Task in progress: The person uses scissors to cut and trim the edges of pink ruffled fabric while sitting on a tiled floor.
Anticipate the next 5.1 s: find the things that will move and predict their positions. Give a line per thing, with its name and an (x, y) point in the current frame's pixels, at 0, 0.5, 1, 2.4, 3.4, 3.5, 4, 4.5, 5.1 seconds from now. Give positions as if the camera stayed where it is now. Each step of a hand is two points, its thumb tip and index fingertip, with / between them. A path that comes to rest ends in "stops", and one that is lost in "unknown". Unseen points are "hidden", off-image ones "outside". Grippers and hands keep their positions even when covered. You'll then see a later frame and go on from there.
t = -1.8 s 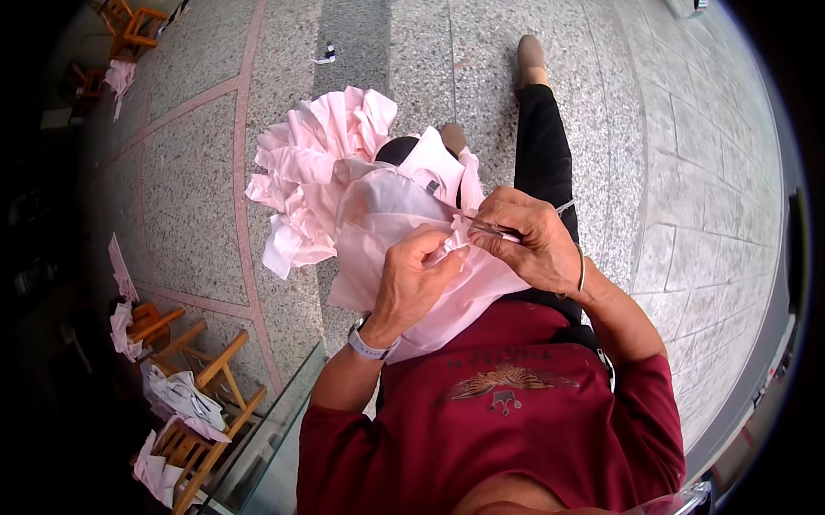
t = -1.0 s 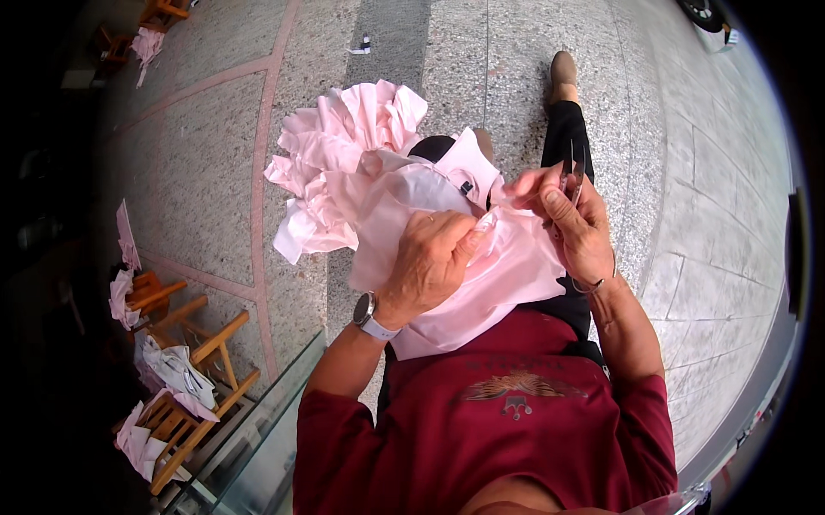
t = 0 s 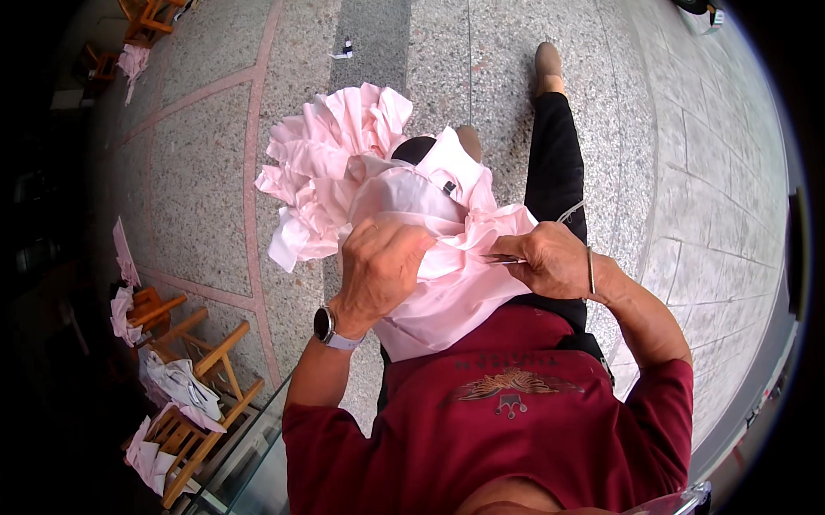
pink ruffled garment: (406, 219) (406, 218) (404, 220) (395, 225) (400, 224) (400, 225) (383, 228) (384, 226) (389, 222)
small metal thread scissors: (507, 260) (529, 166) (554, 168) (490, 216) (497, 198) (449, 245) (422, 258) (417, 249) (415, 265)
left hand: (428, 238)/(417, 239) (458, 251)/(448, 255) (460, 251)/(453, 255) (365, 260)/(365, 250) (373, 246)/(393, 242) (370, 249)/(392, 243) (374, 267)/(387, 256) (379, 257)/(374, 246) (376, 243)/(393, 248)
right hand: (508, 273)/(497, 258) (497, 178)/(492, 208) (534, 170)/(516, 208) (473, 231)/(476, 228) (487, 216)/(483, 201) (450, 265)/(442, 262) (421, 271)/(421, 282) (419, 264)/(427, 257) (418, 280)/(423, 285)

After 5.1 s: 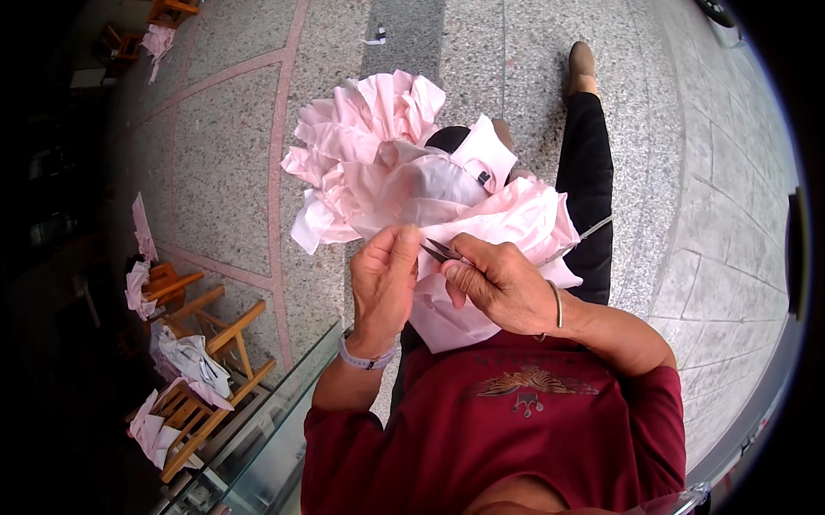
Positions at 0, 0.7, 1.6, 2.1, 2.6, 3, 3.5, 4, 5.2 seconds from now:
small metal thread scissors: (447, 254) (450, 253) (454, 248) (454, 245) (465, 233) (475, 213) (489, 231) (464, 244) (485, 225)
left hand: (408, 229)/(425, 235) (405, 229)/(430, 243) (407, 232)/(433, 239) (424, 249)/(433, 246) (419, 244)/(430, 239) (437, 247)/(440, 246) (441, 238)/(436, 231) (443, 237)/(436, 221) (445, 251)/(442, 230)
right hand: (449, 269)/(453, 275) (453, 265)/(436, 264) (454, 260)/(443, 266) (454, 260)/(451, 264) (460, 249)/(455, 245) (460, 231)/(465, 229) (470, 252)/(475, 236) (447, 268)/(457, 249) (475, 242)/(476, 236)

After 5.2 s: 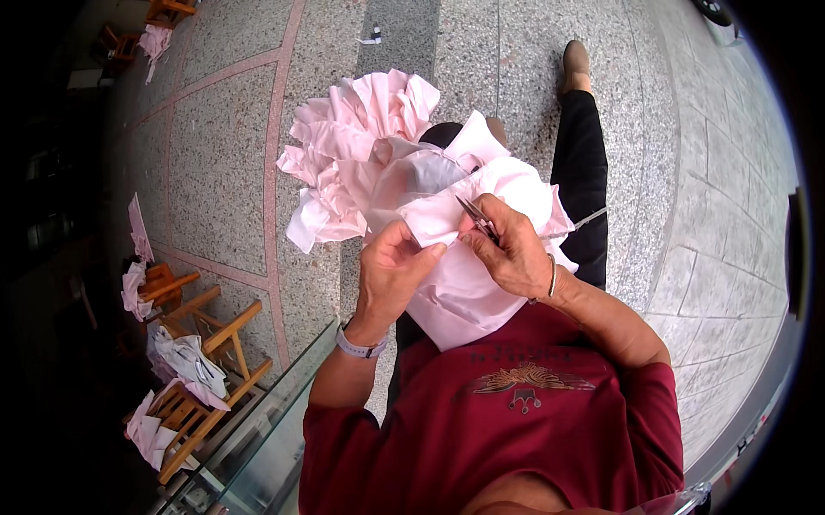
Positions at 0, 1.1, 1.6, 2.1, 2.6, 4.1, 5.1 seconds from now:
pink ruffled garment: (418, 206) (421, 202) (423, 200) (414, 196) (385, 215) (381, 268) (385, 269)
small metal thread scissors: (480, 219) (471, 217) (489, 206) (465, 210) (433, 222) (434, 316) (435, 316)
left hand: (439, 245)/(436, 224) (450, 247)/(439, 215) (430, 225)/(426, 220) (412, 216)/(411, 212) (408, 258)/(409, 256) (395, 312)/(401, 306) (399, 315)/(404, 310)
right hand: (469, 236)/(470, 230) (457, 235)/(458, 233) (473, 224)/(473, 223) (455, 238)/(455, 228) (422, 246)/(429, 244) (441, 334)/(429, 318) (440, 333)/(437, 323)

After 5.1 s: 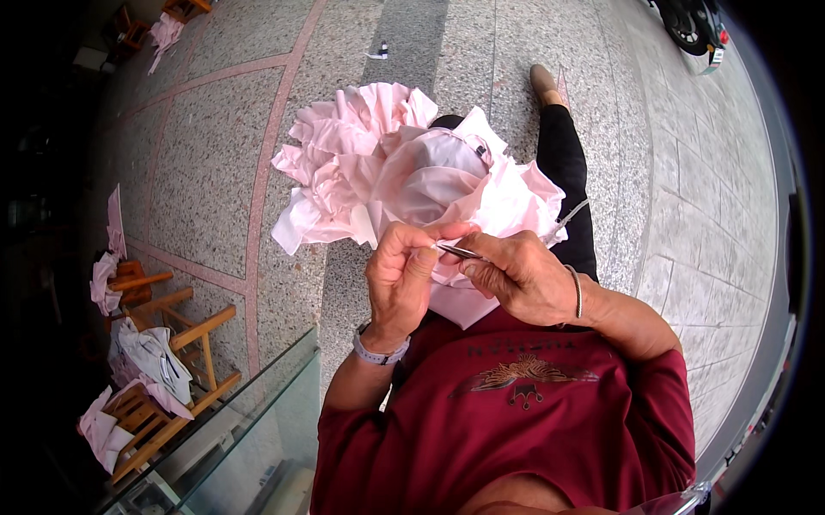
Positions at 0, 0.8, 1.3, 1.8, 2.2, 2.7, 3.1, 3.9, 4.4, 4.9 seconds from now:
pink ruffled garment: (416, 200) (414, 200) (421, 213) (433, 200) (430, 202) (437, 200) (436, 190) stops
small metal thread scissors: (463, 252) (481, 217) (404, 167) (521, 158) (529, 185) (554, 195) (557, 184) (498, 215) (505, 206) (506, 216)
left hand: (429, 248)/(431, 247) (422, 245)/(423, 239) (344, 212)/(320, 176) (322, 231)/(333, 221) (299, 238)/(306, 231) (429, 203)/(428, 186) (475, 220)/(473, 212) (482, 246)/(470, 226) (482, 242)/(478, 229) (477, 226)/(471, 222)
right hand: (468, 270)/(464, 262) (466, 228)/(460, 220) (402, 194)/(401, 186) (525, 174)/(505, 165) (530, 201)/(525, 194) (548, 206)/(544, 200) (553, 195)/(549, 187) (498, 230)/(483, 211) (496, 222)/(491, 209) (495, 232)/(492, 212)

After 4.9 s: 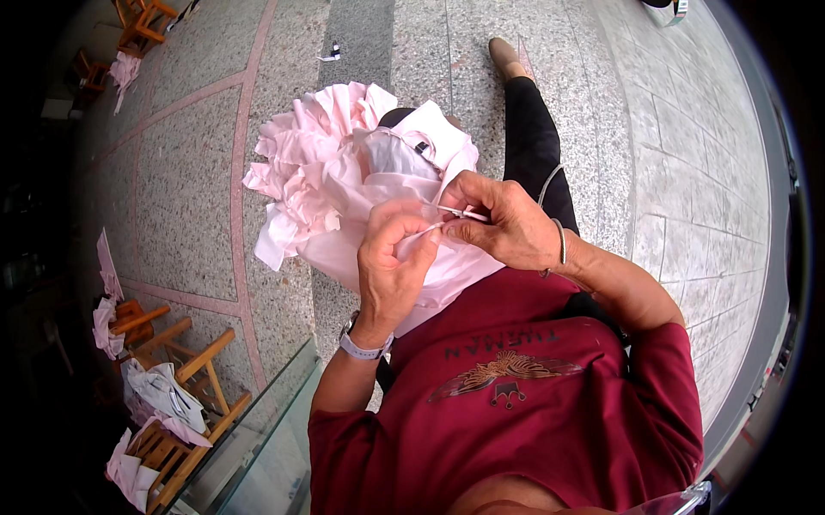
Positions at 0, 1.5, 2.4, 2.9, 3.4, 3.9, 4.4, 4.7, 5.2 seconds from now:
small metal thread scissors: (462, 214) (474, 248) (465, 250) (465, 249) (466, 253) (467, 258) (468, 267) stops
left hand: (432, 230)/(427, 225) (445, 265)/(441, 256) (442, 266)/(442, 259) (440, 271)/(439, 261) (441, 270)/(440, 266) (442, 276)/(441, 270) (445, 284)/(444, 281) stops
right hand: (452, 233)/(446, 212) (487, 259)/(473, 262) (474, 263)/(465, 264) (477, 261)/(469, 269) (481, 265)/(469, 269) (482, 271)/(466, 272) (490, 274)/(470, 272) stops

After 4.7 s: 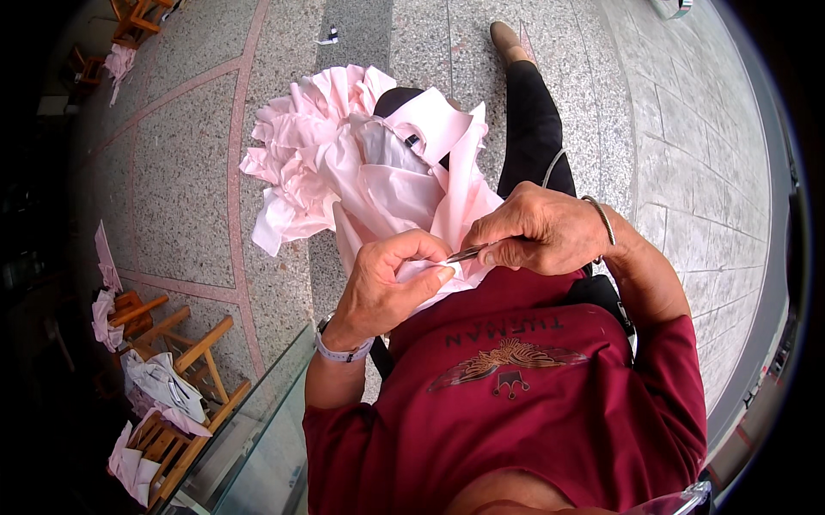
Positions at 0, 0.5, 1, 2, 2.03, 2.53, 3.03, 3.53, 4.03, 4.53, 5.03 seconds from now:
small metal thread scissors: (469, 252) (470, 255) (467, 226) (469, 233) (458, 237) (494, 164) (462, 216) (462, 195) (458, 198) (459, 204) (452, 197)
left hand: (445, 274)/(442, 271) (447, 276)/(444, 272) (444, 262)/(445, 256) (448, 261)/(448, 254) (448, 261)/(449, 253) (440, 255)/(440, 247) (438, 247)/(439, 241) (420, 233)/(388, 215) (428, 234)/(424, 229) (418, 235)/(423, 233) (415, 240)/(414, 241)
right hand: (493, 261)/(469, 258) (494, 262)/(472, 259) (475, 241)/(471, 248) (460, 269)/(458, 243) (459, 263)/(458, 239) (471, 194)/(470, 181) (456, 238)/(447, 227) (446, 218)/(450, 216) (446, 219)/(451, 218) (442, 221)/(440, 217) (441, 218)/(441, 209)

